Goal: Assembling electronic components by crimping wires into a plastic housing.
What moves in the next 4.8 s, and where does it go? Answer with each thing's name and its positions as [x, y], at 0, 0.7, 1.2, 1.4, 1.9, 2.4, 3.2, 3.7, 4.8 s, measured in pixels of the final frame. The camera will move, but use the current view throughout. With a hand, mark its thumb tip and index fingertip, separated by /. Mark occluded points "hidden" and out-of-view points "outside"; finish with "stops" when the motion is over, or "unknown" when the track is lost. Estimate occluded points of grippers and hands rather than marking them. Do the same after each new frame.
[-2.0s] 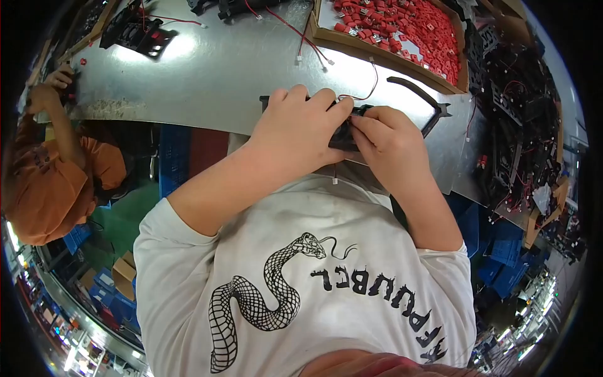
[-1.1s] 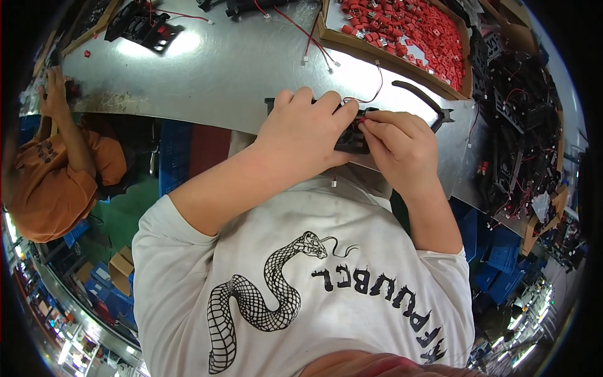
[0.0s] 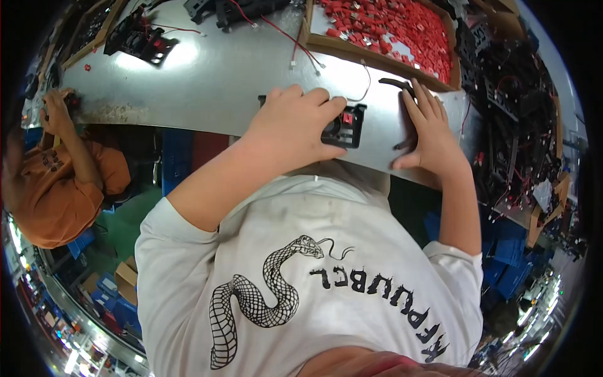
dark-handled cutting pliers: [411, 106] [397, 126] [394, 115] [395, 122] [389, 124] [393, 127] [390, 121] [393, 135] [392, 142]
black plastic fan housing with wires: [316, 123] [323, 126] [319, 125] [321, 128] [319, 129] [320, 133] [327, 132] stops
small red plastic clip: [348, 119] [355, 121] [351, 121] [352, 122] [354, 123] [355, 125] [360, 127] [362, 131] [358, 132]
left hand: [334, 152]/[339, 107] [343, 155]/[344, 115] [339, 157]/[338, 123] [340, 162]/[341, 124] [341, 164]/[342, 127] [344, 155]/[341, 116] [342, 159]/[348, 123] [351, 158]/[349, 122] [345, 162]/[350, 118]
right hand: [395, 156]/[405, 92] [470, 126]/[388, 114] [458, 124]/[387, 115] [495, 161]/[403, 125] [460, 141]/[383, 122] [491, 180]/[427, 99] [487, 144]/[373, 114] [477, 201]/[409, 109] [460, 204]/[423, 119]

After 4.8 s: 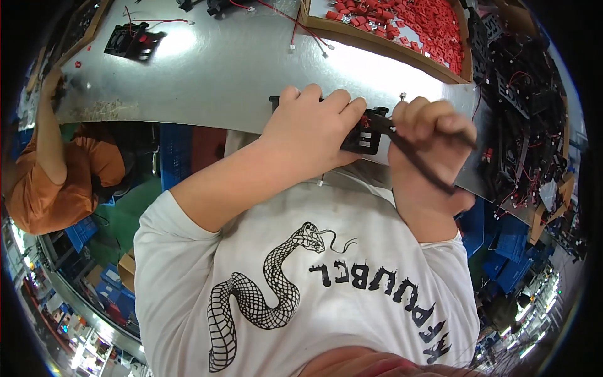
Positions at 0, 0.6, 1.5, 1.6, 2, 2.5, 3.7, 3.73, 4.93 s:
dark-handled cutting pliers: [403, 137] [397, 136] [443, 150] [431, 146] [432, 113] stops
black plastic fan housing with wires: [330, 124] [329, 122] [302, 103] [225, 63] [127, 57] stops
black plastic fan housing with wires: hidden hidden hidden hidden [488, 81] [551, 94] [294, 103] [290, 104] [310, 121]
small red plastic clip: [365, 122] [364, 117] [337, 96] hidden hidden hidden hidden hidden hidden
red connector with metal pins: hidden hidden hidden hidden hidden hidden [389, 15] [397, 21] [341, 114]
left hand: [350, 153]/[356, 106] [350, 152]/[354, 103] [327, 133]/[326, 84] [251, 81]/[238, 35] [214, 84]/[202, 43] [305, 117]/[319, 77] [318, 119]/[325, 59] [316, 121]/[319, 62] [330, 155]/[322, 98]
right hand: [474, 213]/[440, 115] [463, 223]/[442, 125] [488, 246]/[497, 160] [410, 187]/[433, 119] [497, 102]/[507, 85] [555, 103]/[564, 98] [393, 22]/[398, 13] [395, 33]/[400, 23] [356, 126]/[366, 119]

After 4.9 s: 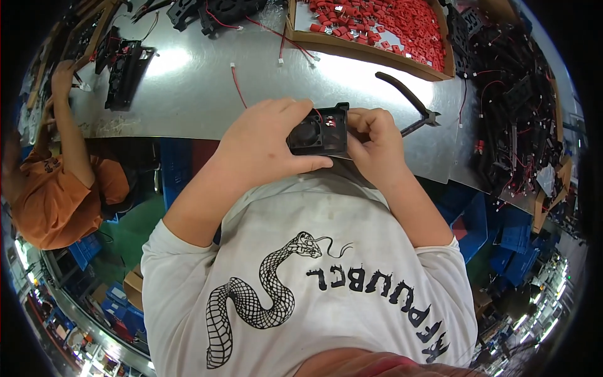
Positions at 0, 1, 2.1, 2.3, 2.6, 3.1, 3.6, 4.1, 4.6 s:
dark-handled cutting pliers: [420, 113] [420, 113] [420, 113] [420, 113] [420, 113] [420, 113] [420, 113] [400, 110] [417, 127]
black plastic fan housing with wires: [301, 130] [299, 124] [300, 123] [299, 124] [302, 124] [308, 126] [309, 127] [305, 126] [330, 128]
small red plastic clip: hidden hidden hidden [397, 28] [375, 72] [342, 116] [344, 119] [336, 121] [363, 124]
left hand: [323, 160]/[311, 107] [321, 150]/[316, 104] [323, 156]/[316, 108] [324, 152]/[314, 106] [323, 150]/[315, 104] [328, 152]/[326, 103] [331, 154]/[329, 106] [325, 154]/[323, 107] [347, 154]/[347, 112]
right hand: [347, 132]/[355, 124] [343, 121]/[339, 109] [403, 33]/[401, 24] [398, 35]/[395, 28] [386, 76]/[380, 64] [358, 132]/[346, 119] [361, 134]/[352, 123] [387, 138]/[397, 92] [515, 163]/[427, 118]

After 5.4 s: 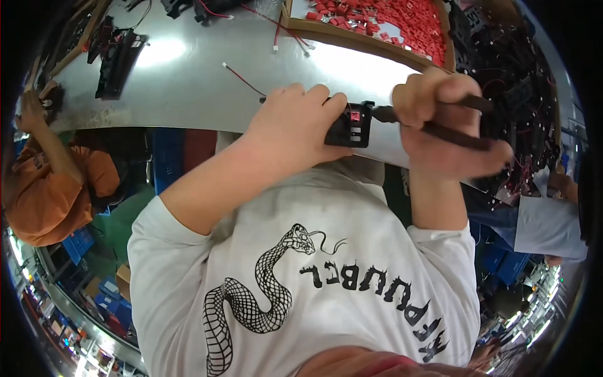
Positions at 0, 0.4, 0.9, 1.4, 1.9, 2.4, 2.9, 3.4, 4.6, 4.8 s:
dark-handled cutting pliers: [415, 119] [404, 126] [399, 129] [392, 124] [387, 137] [394, 146] [399, 143] [382, 134] [394, 134] [382, 155]
black plastic fan housing with wires: [320, 121] [318, 130] [319, 129] [322, 127] [320, 134] [325, 136] [329, 136] [318, 134] [321, 135] [323, 137]
small red plastic clip: [355, 116] [354, 121] [357, 121] [356, 124] [356, 128] [361, 132] [365, 131] [355, 128] stops
left hand: [339, 154]/[336, 114] [339, 155]/[336, 108] [339, 155]/[337, 108] [334, 157]/[339, 119] [344, 157]/[335, 119] [346, 160]/[339, 122] [350, 161]/[345, 121] [341, 158]/[335, 118] [340, 162]/[340, 116] [347, 162]/[338, 120]
right hand: [510, 172]/[432, 99] [492, 174]/[436, 87] [489, 181]/[427, 109] [482, 145]/[358, 121] [469, 221]/[403, 101] [467, 225]/[410, 124] [476, 222]/[417, 117] [465, 219]/[389, 101] [480, 196]/[422, 105] [403, 247]/[414, 150]

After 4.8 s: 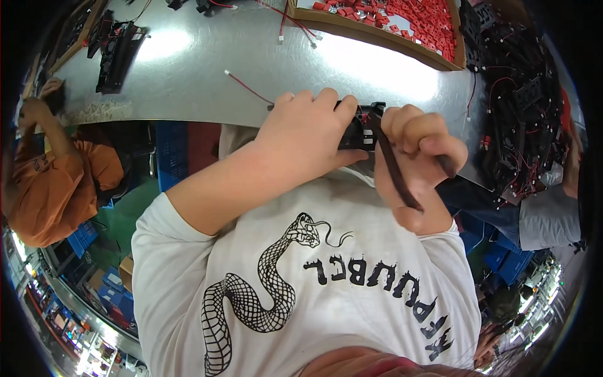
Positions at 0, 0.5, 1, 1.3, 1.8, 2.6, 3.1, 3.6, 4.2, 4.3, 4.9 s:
dark-handled cutting pliers: [389, 146] [398, 148] [403, 138] [409, 137] [402, 131] [405, 132] [447, 146] [426, 104] stops
black plastic fan housing with wires: [328, 126] [326, 127] [326, 130] [326, 129] [325, 129] [331, 130] [323, 125] [122, 25] [110, 50] stops
black plastic fan housing with wires: hidden hidden hidden hidden hidden hidden hidden hidden [453, 15] [367, 72] [312, 82]
left hand: [352, 153]/[344, 109] [351, 153]/[342, 108] [350, 155]/[346, 110] [348, 154]/[348, 107] [347, 155]/[344, 107] [354, 156]/[345, 108] [346, 148]/[340, 102] [135, 23]/[110, 2] [285, 108]/[290, 77] [334, 150]/[361, 139] [300, 113]/[307, 48]
right hand: [409, 244]/[424, 142] [444, 239]/[449, 145] [471, 212]/[446, 103] [465, 243]/[462, 120] [471, 230]/[447, 116] [471, 222]/[455, 117] [436, 206]/[468, 118] [448, 47]/[463, 34] [448, 44]/[445, 26] [409, 89]/[397, 60] [387, 5]/outside

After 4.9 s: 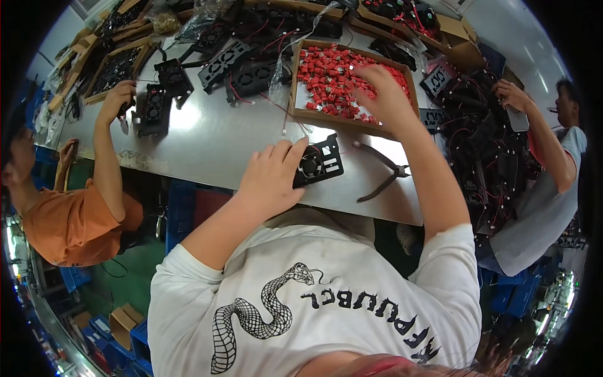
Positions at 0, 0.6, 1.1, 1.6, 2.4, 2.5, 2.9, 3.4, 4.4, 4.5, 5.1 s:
black plastic fan housing with wires: [306, 165] [314, 189] [319, 208] [317, 204] [306, 190] [303, 182] [307, 189] [303, 183] [308, 193] stops
red connector with metal pins: hidden [356, 147] [346, 165] [345, 168] [332, 184] [332, 187] [331, 184] [327, 178] [332, 188] [333, 188] hidden
small red plastic clip: hidden hidden hidden hidden hidden hidden hidden hidden [354, 153] [346, 172] [336, 185]
left hand: [298, 188]/[303, 139] [304, 208]/[320, 167] [313, 228]/[329, 177] [308, 223]/[317, 174] [315, 217]/[304, 165] [314, 213]/[301, 160] [315, 215]/[304, 165] [313, 205]/[309, 163] [319, 213]/[315, 173] stops
right hand: [358, 98]/[358, 79] [358, 146]/[357, 139] [350, 165]/[347, 160] [348, 167]/[346, 162] [336, 193]/[353, 195] [336, 192]/[355, 197] [339, 190]/[356, 193] [339, 183]/[337, 171] [357, 156]/[356, 146] [354, 167]/[352, 157] [344, 192]/[349, 189]

